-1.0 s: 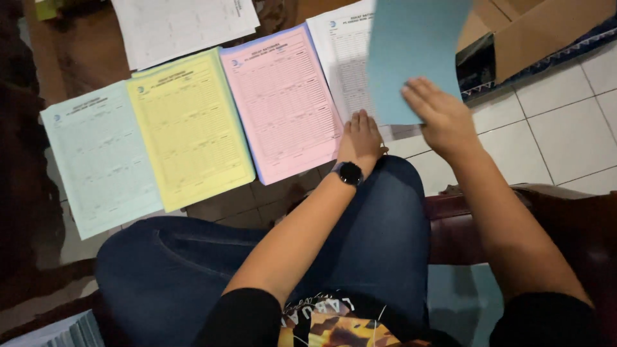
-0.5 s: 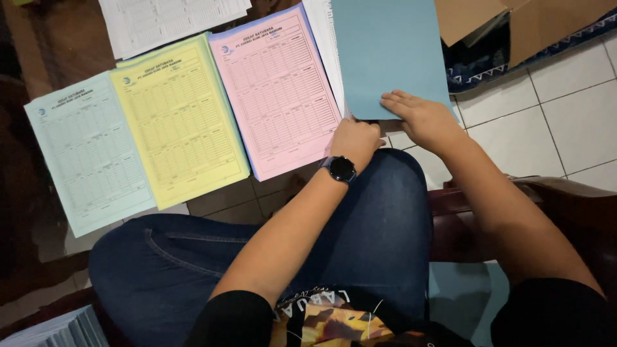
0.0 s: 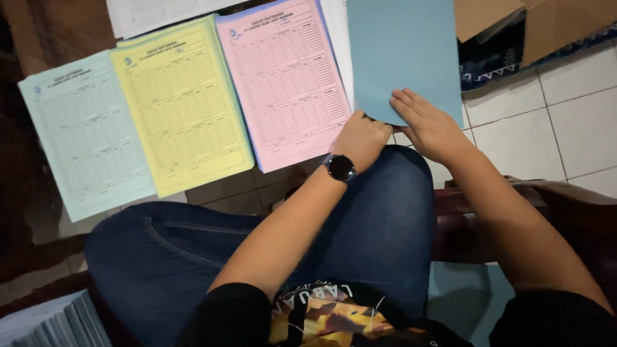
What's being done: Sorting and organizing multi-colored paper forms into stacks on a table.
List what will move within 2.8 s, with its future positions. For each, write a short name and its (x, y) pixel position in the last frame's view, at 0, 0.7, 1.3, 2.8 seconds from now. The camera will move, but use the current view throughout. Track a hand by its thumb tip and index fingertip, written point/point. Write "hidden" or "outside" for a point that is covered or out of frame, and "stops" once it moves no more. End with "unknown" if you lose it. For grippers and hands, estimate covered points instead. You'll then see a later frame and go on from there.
blue paper sheet: (405, 58) (398, 55) (398, 57) (168, 100)
left hand: (384, 132)/(384, 137) (394, 137)/(390, 128) (393, 123)/(391, 131) (194, 188)/(180, 177)
right hand: (406, 127)/(391, 102) (402, 118)/(391, 103) (398, 128)/(391, 103) (205, 162)/(191, 149)

